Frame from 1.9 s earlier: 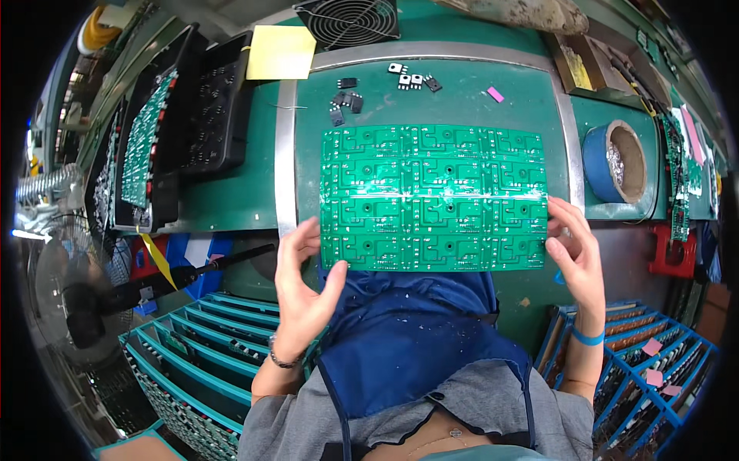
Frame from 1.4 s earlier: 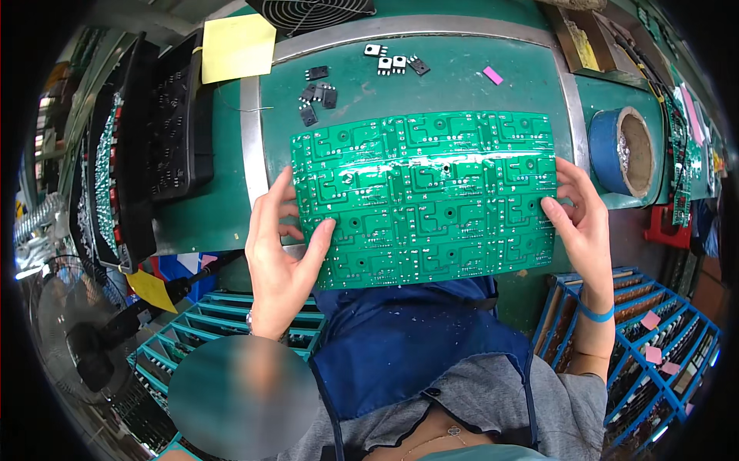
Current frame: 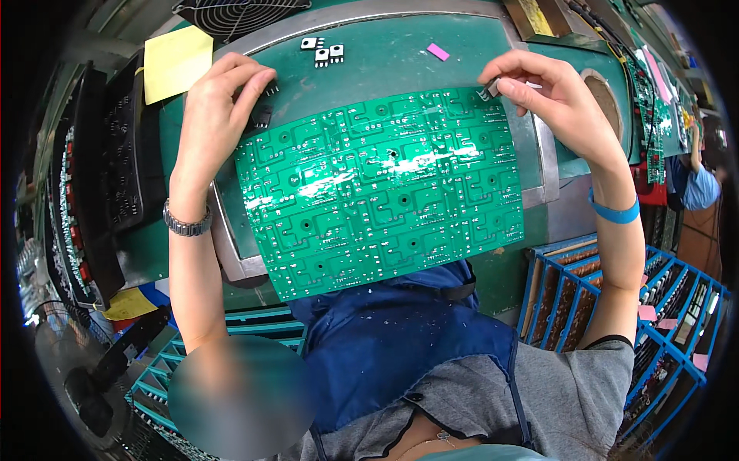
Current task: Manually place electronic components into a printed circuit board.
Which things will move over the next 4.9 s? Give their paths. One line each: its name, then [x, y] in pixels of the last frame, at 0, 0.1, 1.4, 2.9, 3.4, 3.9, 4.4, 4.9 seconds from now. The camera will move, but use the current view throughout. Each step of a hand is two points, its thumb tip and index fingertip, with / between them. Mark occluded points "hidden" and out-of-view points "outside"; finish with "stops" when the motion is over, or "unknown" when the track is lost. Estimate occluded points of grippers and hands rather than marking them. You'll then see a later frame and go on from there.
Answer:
three-legged power transistor: [322, 56] [322, 56] [315, 64] [396, 109] [390, 102] [398, 103] stops
three-legged power transistor: [337, 53] [337, 53] [337, 53] [337, 53] [337, 53] [346, 49] [330, 87] [314, 131]
left hand: [268, 77]/[266, 73] [267, 76]/[266, 72] [321, 69]/[316, 52] [397, 95]/[392, 89] [392, 109]/[386, 87] [314, 39]/[310, 27] [297, 35]/[290, 27] [283, 35]/[278, 29]
right hand: [500, 86]/[486, 79] [509, 91]/[497, 87] [478, 87]/[479, 89] [489, 83]/[479, 71] [470, 38]/[466, 20] [335, 57]/[335, 32] [326, 100]/[329, 90] [299, 124]/[309, 104]

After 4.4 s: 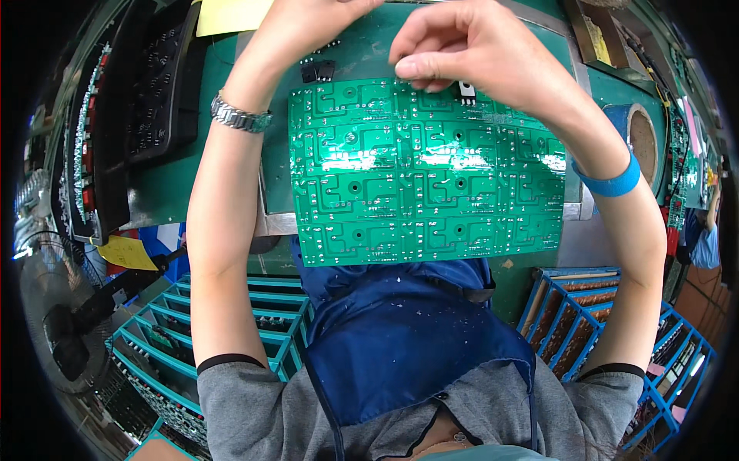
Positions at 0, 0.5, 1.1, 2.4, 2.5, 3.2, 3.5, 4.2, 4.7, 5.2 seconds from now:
three-legged power transistor: [400, 58] [377, 97] [370, 93] [365, 89] stops
green circuit board with red components: [88, 133] [88, 133] [88, 133] [88, 133] [88, 133] [88, 133] [88, 133] [88, 133] [135, 98] [115, 97]
left hand: [376, 1]/outside outside outside [372, 130]/[368, 121] [369, 131]/[367, 121] [375, 127]/[375, 115] [367, 138]/[371, 111] [40, 182]/[37, 177] [75, 145]/[82, 161] [62, 162]/[76, 169]
right hand: [403, 67]/[405, 59] [365, 85]/[376, 70] [364, 76]/[373, 75] [371, 22]/[367, 11] [373, 19]/[368, 13] [362, 18]/[370, 7] [372, 17]/[379, 9] [645, 305]/[636, 252] [92, 152]/[142, 121] [88, 96]/[92, 91]

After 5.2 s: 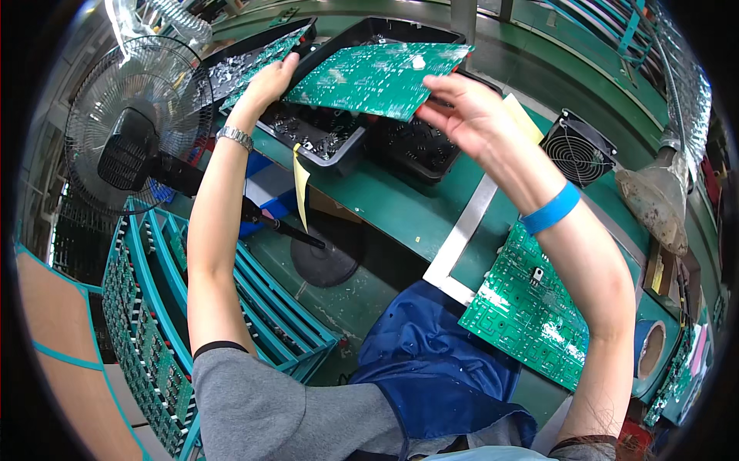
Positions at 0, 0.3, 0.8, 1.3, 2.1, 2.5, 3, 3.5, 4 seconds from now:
green circuit board with red components: [375, 78] [402, 57] [404, 54] [396, 63] stops
small bunch of black transistors: [534, 212] [534, 212] [534, 212] [534, 212] [532, 215] [533, 211] [537, 165] hidden hidden
handful of power transistors: hidden hidden hidden hidden [343, 116] [345, 116] [350, 119] [343, 114] [332, 98]
left hand: [293, 57]/[285, 75] [330, 97]/[310, 98] [368, 116]/[360, 86] [342, 114]/[343, 91] [350, 126]/[350, 113] [352, 123]/[353, 111] [351, 125]/[353, 112] [345, 126]/[347, 111] [341, 99]/[343, 100]
right hand: [424, 77]/[421, 75] [450, 53]/[448, 53] [452, 50]/[447, 49] [510, 158]/[518, 165] [534, 231]/[524, 208] [535, 218]/[530, 202] [533, 157]/[530, 155] [553, 148]/[548, 144] [599, 266]/[604, 258]

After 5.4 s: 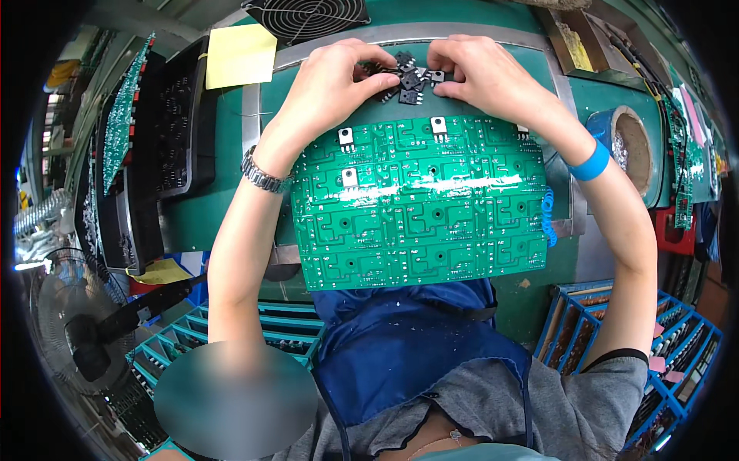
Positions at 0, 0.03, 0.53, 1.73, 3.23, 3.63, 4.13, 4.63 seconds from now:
three-legged power transistor: [436, 76] [439, 77] [546, 111] [528, 171] stops
three-legged power transistor: hidden hidden [400, 78] [405, 130] [441, 174] [441, 169] [442, 172] [446, 173]
left hand: [391, 81]/[389, 62] [391, 85]/[389, 64] [405, 87]/[407, 63] [392, 119]/[403, 117] [436, 165]/[433, 154] [437, 157]/[438, 146] [442, 161]/[443, 150] [443, 161]/[448, 146]
right hand: [443, 87]/[443, 64] [446, 87]/[445, 65] [538, 110]/[532, 90] [522, 154]/[521, 150] [555, 360]/[566, 343] [547, 358]/[539, 321] [545, 355]/[531, 316] [544, 354]/[529, 312]

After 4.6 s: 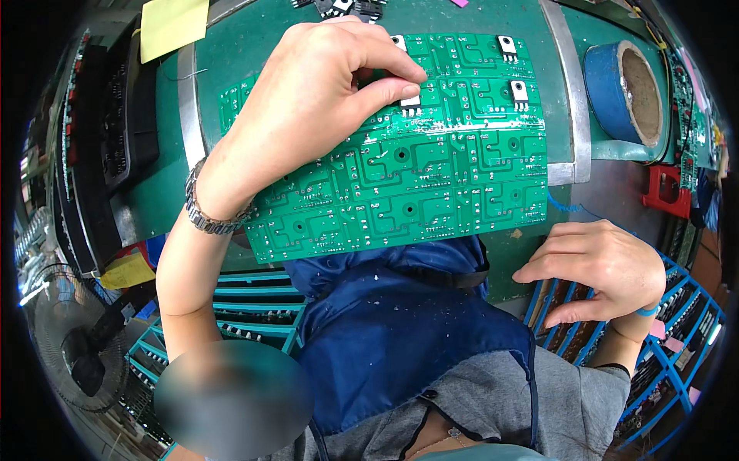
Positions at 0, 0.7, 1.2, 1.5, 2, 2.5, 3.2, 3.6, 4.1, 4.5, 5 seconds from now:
three-legged power transistor: hidden hidden hidden hidden outside [513, 100] [543, 149] [527, 149] [527, 147] [529, 147] [524, 152]
three-legged power transistor: hidden hidden hidden hidden hidden hidden [304, 44] [324, 81] [334, 115] [340, 129] [343, 138]
left hand: [407, 88]/[412, 69] [401, 102]/[411, 74] [410, 101]/[412, 66] [361, 42]/[359, 12] [368, 26]/outside [377, 28]/[368, 10] [301, 30]/[321, 19] [312, 73]/[322, 57] [324, 96]/[328, 75] [330, 117]/[329, 94] [331, 126]/[328, 105]
right hand: [547, 328]/[528, 278] [555, 313]/[520, 246] [530, 135]/[506, 93] outside [409, 0]/outside [511, 106]/[512, 85] [538, 134]/[539, 124] [520, 136]/[520, 128] [517, 138]/[518, 127] [519, 137]/[521, 127] [518, 144]/[519, 123]

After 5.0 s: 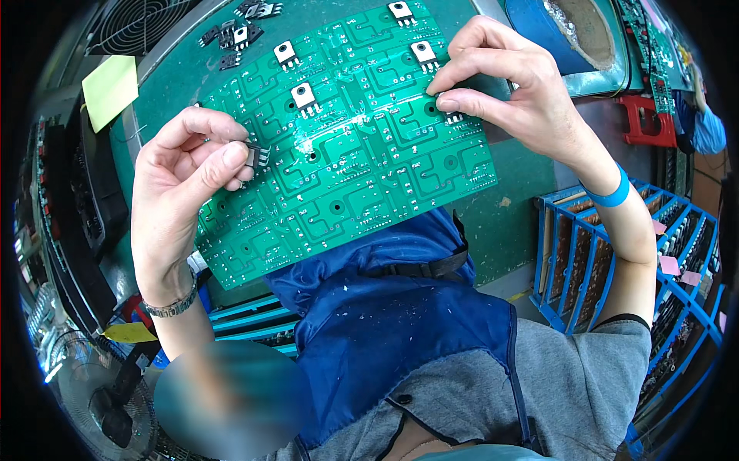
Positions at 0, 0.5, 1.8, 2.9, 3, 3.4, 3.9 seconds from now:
three-legged power transistor: [256, 157] [277, 178] [331, 156] [330, 149] [328, 148] [327, 151] [337, 151]
left hand: [240, 150]/[237, 130] [263, 172]/[261, 146] [327, 142]/[327, 127] [328, 166]/[333, 128] [326, 166]/[331, 129] [330, 183]/[329, 138] [336, 246]/[326, 199]
right hand: [446, 109]/[440, 86] [457, 111]/[463, 62] [466, 90]/[462, 67] [464, 91]/[462, 70] [463, 92]/[461, 71] [416, 123]/[400, 105] [359, 148]/[333, 136]

